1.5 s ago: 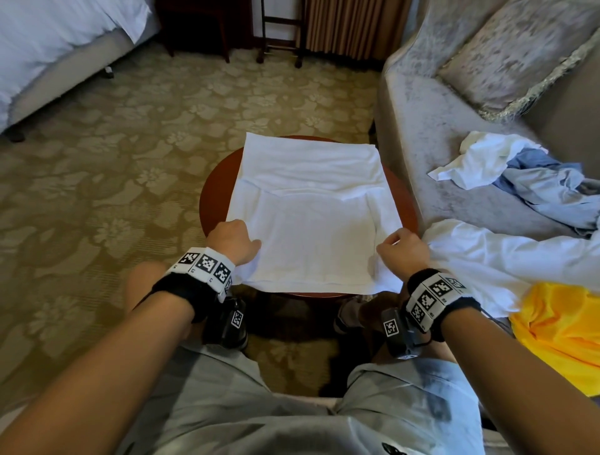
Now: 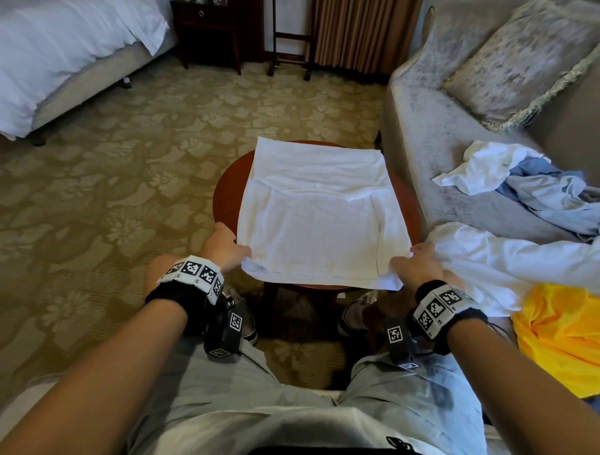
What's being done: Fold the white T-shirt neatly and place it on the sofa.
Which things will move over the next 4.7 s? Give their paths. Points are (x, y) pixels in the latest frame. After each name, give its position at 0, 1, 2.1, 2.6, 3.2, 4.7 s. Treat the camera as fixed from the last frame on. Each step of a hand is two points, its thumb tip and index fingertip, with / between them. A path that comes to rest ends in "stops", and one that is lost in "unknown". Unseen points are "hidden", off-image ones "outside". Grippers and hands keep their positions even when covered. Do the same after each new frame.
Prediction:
white T-shirt: (321, 212) (318, 214) (323, 202) (323, 237) (325, 228) (319, 204)
left hand: (247, 251)/(229, 239) (243, 240)/(225, 243) (244, 232)/(245, 238) (243, 197)/(231, 218) (265, 189)/(254, 193) (278, 194)/(283, 181)
right hand: (400, 265)/(417, 253) (403, 260)/(412, 254) (396, 247)/(398, 244) (400, 219)/(399, 223) (392, 202)/(395, 210) (355, 209)/(355, 205)

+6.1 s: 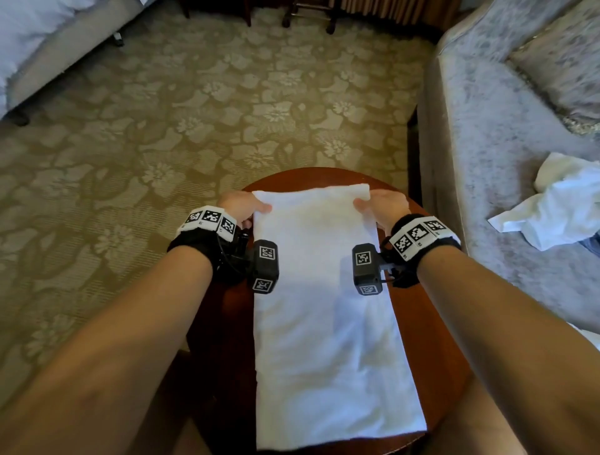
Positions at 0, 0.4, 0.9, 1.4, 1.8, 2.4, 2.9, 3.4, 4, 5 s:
white T-shirt: (323, 305) (333, 264) (333, 298) (335, 312) (335, 312) (333, 309) (332, 303) (334, 311) (336, 316) (412, 313)
left hand: (270, 209)/(260, 215) (280, 213)/(279, 208) (281, 306)/(263, 293) (276, 338)/(267, 329) (278, 344)/(267, 342) (277, 251)/(270, 271) (267, 243)/(268, 254) (283, 311)/(268, 322) (282, 360)/(266, 347) (358, 251)/(334, 261)
right hand: (354, 200)/(361, 197) (402, 213)/(396, 201) (390, 302)/(406, 291) (398, 332)/(406, 329) (392, 334)/(407, 325) (390, 260)/(400, 255) (393, 258)/(400, 258) (404, 311)/(409, 327) (397, 361)/(405, 349) (511, 313)/(491, 316)

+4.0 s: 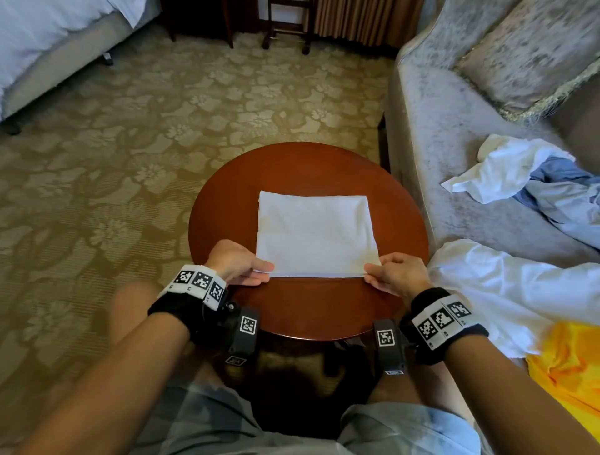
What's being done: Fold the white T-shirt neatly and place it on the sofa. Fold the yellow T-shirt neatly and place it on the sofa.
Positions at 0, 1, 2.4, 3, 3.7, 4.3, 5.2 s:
white T-shirt: (316, 235) (373, 224) outside outside outside hidden hidden
yellow printed T-shirt: (569, 368) (569, 368) (569, 368) (569, 368) (593, 380) (472, 202) (320, 188)
left hand: (274, 269)/(261, 266) (330, 179)/(313, 196) outside outside outside outside/(599, 149) (322, 55)/(321, 37)
right hand: (367, 272)/(373, 265) (443, 213)/(434, 228) outside outside outside (544, 216)/(544, 182) (375, 129)/(345, 61)

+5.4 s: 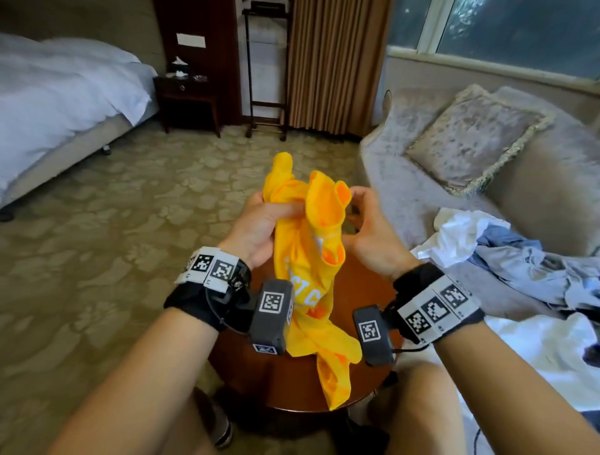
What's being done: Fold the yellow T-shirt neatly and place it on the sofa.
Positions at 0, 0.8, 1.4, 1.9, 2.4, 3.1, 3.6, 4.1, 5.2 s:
yellow printed T-shirt: (309, 272) (325, 350) (314, 329) (315, 314) (317, 306) (307, 314) (302, 304) (300, 312) (304, 326)
left hand: (317, 210)/(309, 193) (340, 285)/(352, 254) (257, 256)/(244, 254) (257, 243)/(239, 248) (216, 229)/(222, 237) (267, 315)/(267, 283) (245, 268)/(248, 255) (259, 325)/(237, 326) (262, 310)/(249, 303)
right hand: (318, 241)/(333, 199) (358, 232)/(335, 243) (393, 239)/(395, 256) (397, 227)/(390, 232) (421, 215)/(411, 227) (321, 318)/(342, 285) (316, 283)/(327, 255) (361, 321)/(380, 309) (355, 317)/(355, 312)

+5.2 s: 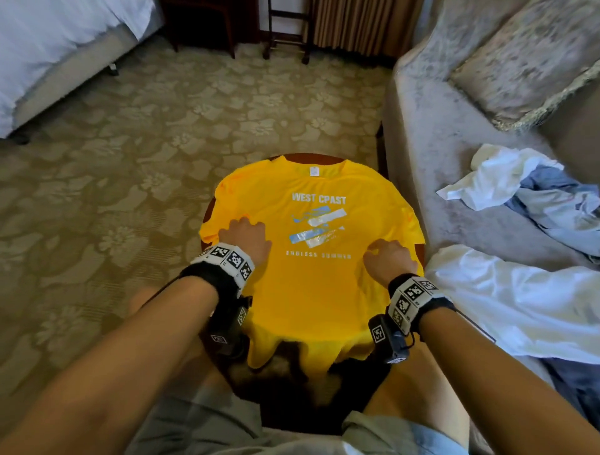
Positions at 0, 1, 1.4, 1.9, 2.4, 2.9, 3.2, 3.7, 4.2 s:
yellow printed T-shirt: (313, 258) (314, 249) (312, 245) (313, 244) (311, 239) (312, 237) (308, 242) (316, 250) (315, 252)
left hand: (270, 239)/(256, 232) (217, 191)/(206, 194) (201, 181)/(194, 179) (200, 196)/(202, 202) (176, 163)/(175, 175) (198, 141)/(199, 153) (290, 181)/(292, 174) (272, 212)/(269, 190) (297, 223)/(285, 197)
right hand: (370, 254)/(370, 248) (274, 196)/(271, 193) (262, 208)/(257, 200) (266, 211)/(258, 202) (265, 211)/(259, 201) (275, 200)/(269, 194) (325, 200)/(320, 203) (307, 200)/(308, 203) (388, 209)/(403, 212)

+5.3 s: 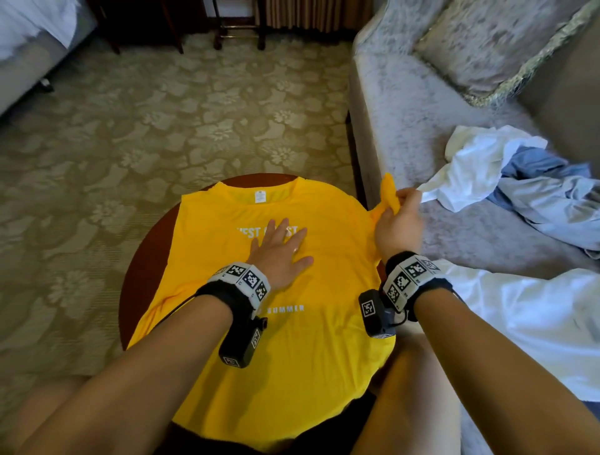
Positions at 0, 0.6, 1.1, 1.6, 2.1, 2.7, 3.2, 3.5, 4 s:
yellow printed T-shirt: (272, 305) (268, 306) (272, 306) (269, 306) (264, 302) (258, 306) (260, 299) (264, 280) (268, 259)
left hand: (312, 257)/(305, 228) (259, 241)/(253, 226) (282, 221)/(270, 230) (276, 246)/(268, 219) (274, 245)/(266, 219) (236, 264)/(226, 233) (255, 294)/(231, 249) (259, 251)/(236, 214) (258, 216)/(237, 184)
right hand: (394, 206)/(398, 195) (333, 249)/(332, 238) (330, 267)/(333, 242) (305, 241)/(315, 219) (287, 273)/(300, 261) (311, 262)/(304, 259) (263, 297)/(283, 253) (263, 255)/(283, 218) (263, 218)/(282, 188)

